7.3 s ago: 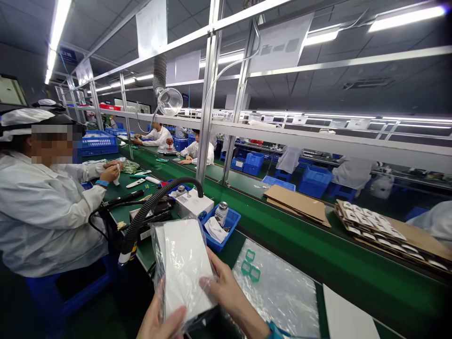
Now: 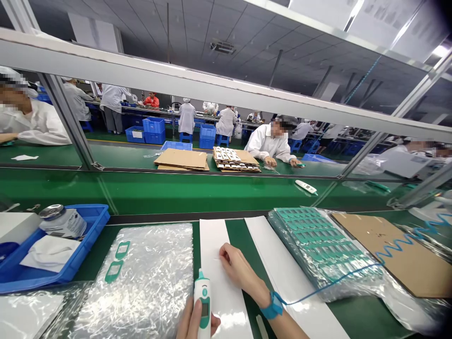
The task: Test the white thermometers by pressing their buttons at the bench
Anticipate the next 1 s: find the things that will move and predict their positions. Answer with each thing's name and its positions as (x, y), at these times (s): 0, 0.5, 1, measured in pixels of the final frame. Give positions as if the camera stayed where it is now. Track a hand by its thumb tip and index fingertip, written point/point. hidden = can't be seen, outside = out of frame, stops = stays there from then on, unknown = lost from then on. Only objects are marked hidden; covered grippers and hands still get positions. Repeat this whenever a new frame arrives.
right hand: (223, 258)/(219, 259) (216, 260)/(220, 265) (196, 298)/(198, 306)

